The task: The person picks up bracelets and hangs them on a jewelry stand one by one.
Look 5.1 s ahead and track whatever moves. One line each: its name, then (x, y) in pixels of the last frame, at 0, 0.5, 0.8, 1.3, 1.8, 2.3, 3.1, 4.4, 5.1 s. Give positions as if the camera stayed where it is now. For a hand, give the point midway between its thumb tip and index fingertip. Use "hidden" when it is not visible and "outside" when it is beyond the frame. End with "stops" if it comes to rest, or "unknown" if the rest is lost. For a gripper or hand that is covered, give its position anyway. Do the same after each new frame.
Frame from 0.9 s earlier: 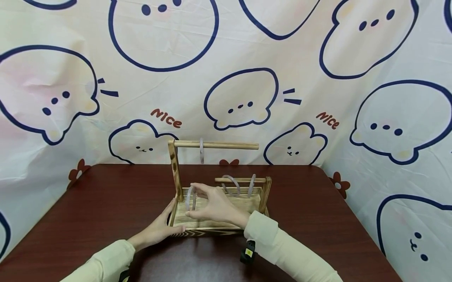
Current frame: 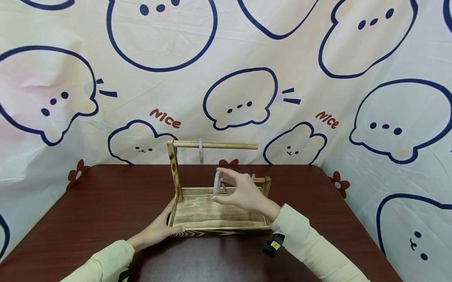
pale translucent bangle bracelet: (217, 183) (234, 173) (245, 170) (258, 165) (263, 156) (261, 148) (251, 142) (231, 148) (231, 150)
right hand: (209, 183) (227, 172) (238, 170) (252, 164) (256, 156) (254, 146) (244, 142) (225, 149) (223, 150)

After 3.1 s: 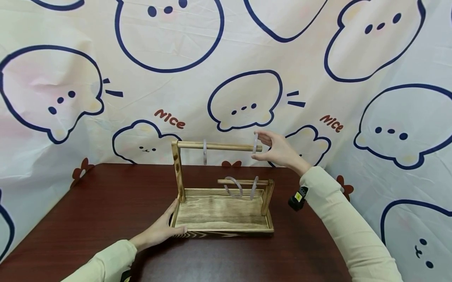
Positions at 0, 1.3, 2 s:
pale translucent bangle bracelet: (255, 144) (236, 149) (235, 151)
right hand: (248, 143) (229, 150) (227, 152)

